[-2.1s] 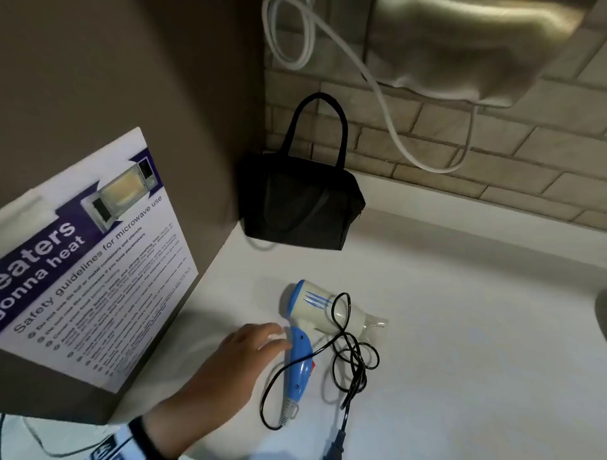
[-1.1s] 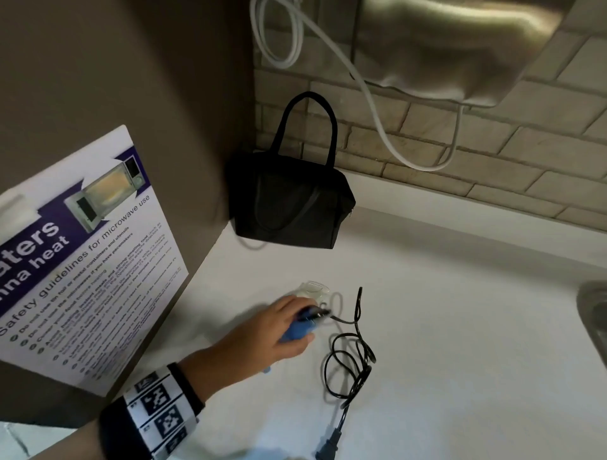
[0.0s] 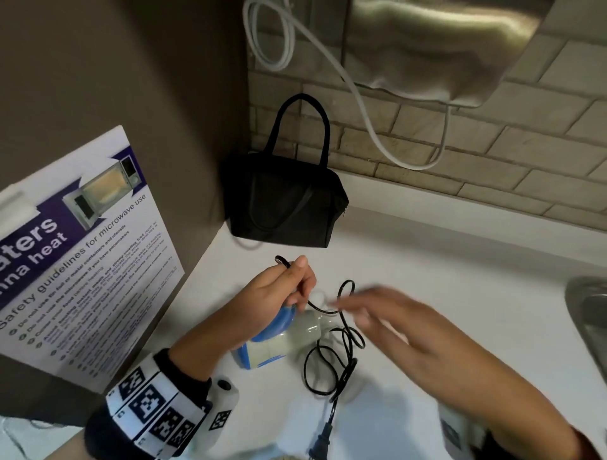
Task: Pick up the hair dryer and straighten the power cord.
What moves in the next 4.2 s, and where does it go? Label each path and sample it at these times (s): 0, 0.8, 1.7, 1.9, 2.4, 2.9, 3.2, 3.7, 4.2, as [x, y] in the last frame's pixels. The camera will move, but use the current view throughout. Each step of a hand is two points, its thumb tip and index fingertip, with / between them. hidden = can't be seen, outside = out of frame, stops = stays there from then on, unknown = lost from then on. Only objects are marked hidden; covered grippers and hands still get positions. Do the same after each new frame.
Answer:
white and blue hair dryer: hidden [272, 341] [284, 370] [287, 373] [300, 392] stops
black power cord: hidden [343, 336] [336, 295] [336, 298] [339, 287] [345, 313] [342, 311] [327, 309] [329, 306]

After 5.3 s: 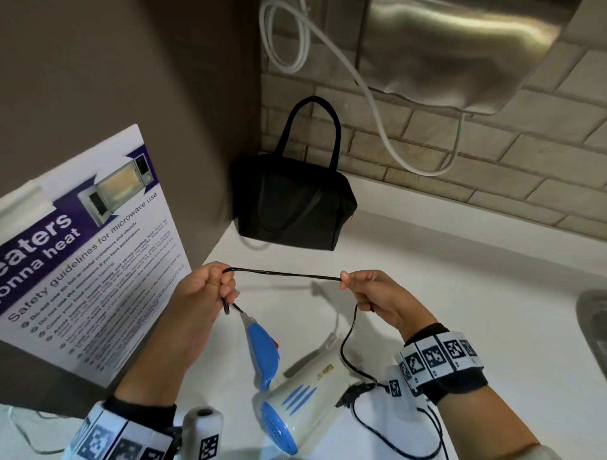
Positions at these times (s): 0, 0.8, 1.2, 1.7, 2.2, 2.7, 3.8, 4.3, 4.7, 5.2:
black power cord: [322, 278] [314, 270] [329, 274] [331, 261] [304, 275] [290, 289] [327, 308] [286, 274] [284, 267] [317, 327]
left hand: [216, 279]/[229, 290] [199, 289]/[216, 304] [281, 272]/[277, 247] [299, 264]/[317, 270] [231, 238]/[247, 259] [209, 265]/[225, 281] [293, 246]/[306, 266] [207, 223]/[229, 246] [203, 264]/[225, 272] [334, 301]/[327, 260]
right hand: [340, 274]/[341, 289] [356, 265]/[355, 283] [356, 250]/[343, 268] [338, 256]/[341, 284] [332, 277]/[338, 297] [348, 275]/[350, 293] [319, 271]/[307, 288] [335, 289]/[333, 300] [354, 275]/[349, 292] [332, 284]/[324, 307]

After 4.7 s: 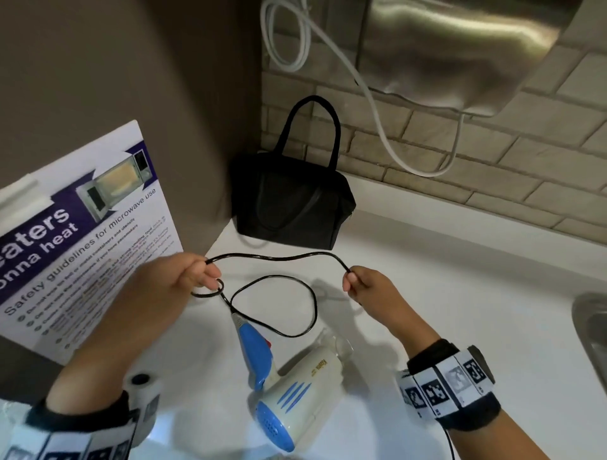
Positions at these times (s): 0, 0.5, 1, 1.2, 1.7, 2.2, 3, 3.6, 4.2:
black power cord: [282, 266] [314, 325] [308, 293] [301, 292] [294, 282] [309, 280] [309, 288] [307, 282] [303, 279]
left hand: [201, 261]/[223, 269] [331, 300]/[325, 258] [280, 239]/[295, 250] [279, 235]/[296, 245] [256, 223]/[274, 231] [268, 272]/[296, 254] [280, 281]/[295, 285] [300, 286]/[298, 287] [274, 264]/[285, 245]
right hand: [352, 274]/[346, 291] [330, 283]/[321, 305] [346, 270]/[330, 264] [315, 312]/[311, 277] [310, 317]/[308, 337] [347, 283]/[331, 298] [364, 280]/[357, 273] [377, 270]/[375, 264] [344, 295]/[337, 266]

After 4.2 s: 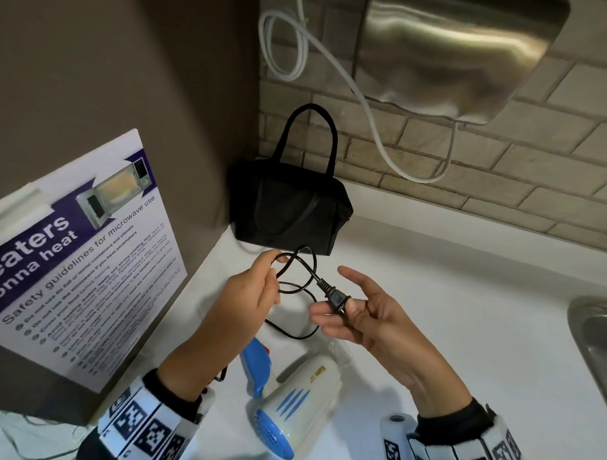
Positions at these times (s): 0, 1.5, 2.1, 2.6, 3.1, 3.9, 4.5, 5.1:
black power cord: [302, 285] [313, 299] [306, 282] [302, 284] [302, 282] [299, 265] [297, 275] [290, 279]
left hand: [273, 270]/[283, 251] [313, 305]/[328, 293] [250, 261]/[266, 272] [276, 245]/[290, 262] [268, 250]/[264, 279] [244, 267]/[236, 275] [239, 298]/[234, 288] [230, 309]/[243, 301]
right hand: [342, 301]/[336, 272] [334, 301]/[334, 294] [387, 280]/[391, 253] [360, 285]/[350, 284] [360, 258]/[351, 269] [450, 264]/[440, 277] [410, 296]/[418, 279] [354, 292]/[358, 266]

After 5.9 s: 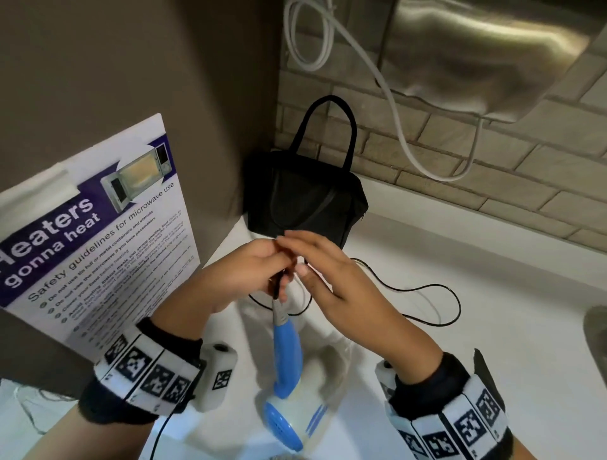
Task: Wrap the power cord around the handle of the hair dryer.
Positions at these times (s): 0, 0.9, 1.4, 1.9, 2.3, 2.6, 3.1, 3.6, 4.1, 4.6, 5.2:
white and blue hair dryer: [302, 391] [264, 330] [266, 331] [264, 329] [269, 333] [269, 334] [267, 330] [258, 325] [264, 330] [260, 328] [259, 327]
black power cord: [379, 280] [319, 313] [330, 300] [325, 291] [330, 228] [315, 229] [330, 260] [320, 279] [336, 270] [308, 243] [298, 279]
left hand: [292, 252]/[299, 271] [281, 246]/[306, 227] [271, 195]/[304, 196] [278, 186]/[306, 180] [303, 191]/[334, 200] [316, 215]/[348, 246] [281, 195]/[278, 212] [282, 197]/[282, 213] [285, 199]/[289, 227] [260, 196]/[278, 211] [249, 196]/[278, 186]
right hand: [300, 264]/[280, 236] [313, 319]/[299, 298] [315, 312]/[305, 290] [346, 317]/[333, 320] [369, 217]/[335, 222] [349, 182]/[334, 180] [327, 281]/[324, 265] [329, 295]/[331, 248] [311, 215]/[309, 238] [316, 248]/[299, 252] [329, 334]/[318, 319]

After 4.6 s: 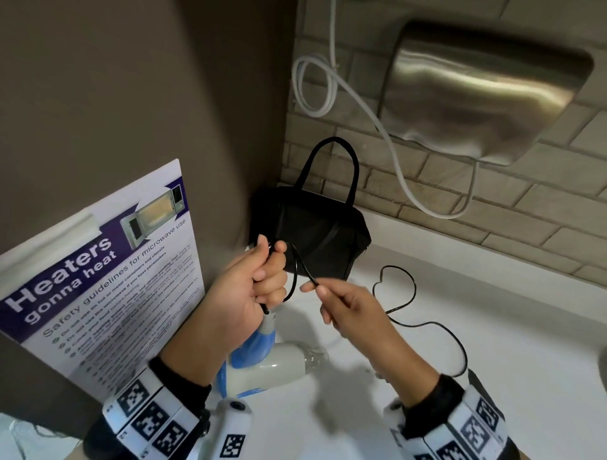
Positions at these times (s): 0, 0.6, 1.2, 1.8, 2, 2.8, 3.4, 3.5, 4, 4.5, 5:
white and blue hair dryer: [263, 366] [262, 365] [269, 370] [268, 372] [268, 368] [269, 368] [270, 375] [271, 376] [270, 373] stops
black power cord: [311, 280] [301, 316] [310, 286] [297, 289] [295, 297] [304, 286] [329, 290] [328, 291] [329, 294] [330, 292] [307, 273]
left hand: [266, 235]/[283, 249] [256, 234]/[284, 224] [301, 255]/[322, 243] [301, 264]/[325, 264] [288, 251]/[307, 247] [301, 254]/[314, 247] [303, 262]/[316, 288] [304, 261]/[308, 290] [302, 250]/[299, 284] [296, 259]/[297, 281] [267, 243]/[276, 262]
right hand: [319, 284]/[302, 288] [331, 374]/[321, 358] [336, 257]/[326, 265] [316, 297]/[304, 295] [307, 326]/[302, 318] [333, 281]/[327, 282] [326, 252]/[313, 283] [327, 252]/[312, 282] [329, 257]/[321, 284] [338, 253]/[337, 272] [338, 296]/[330, 312]

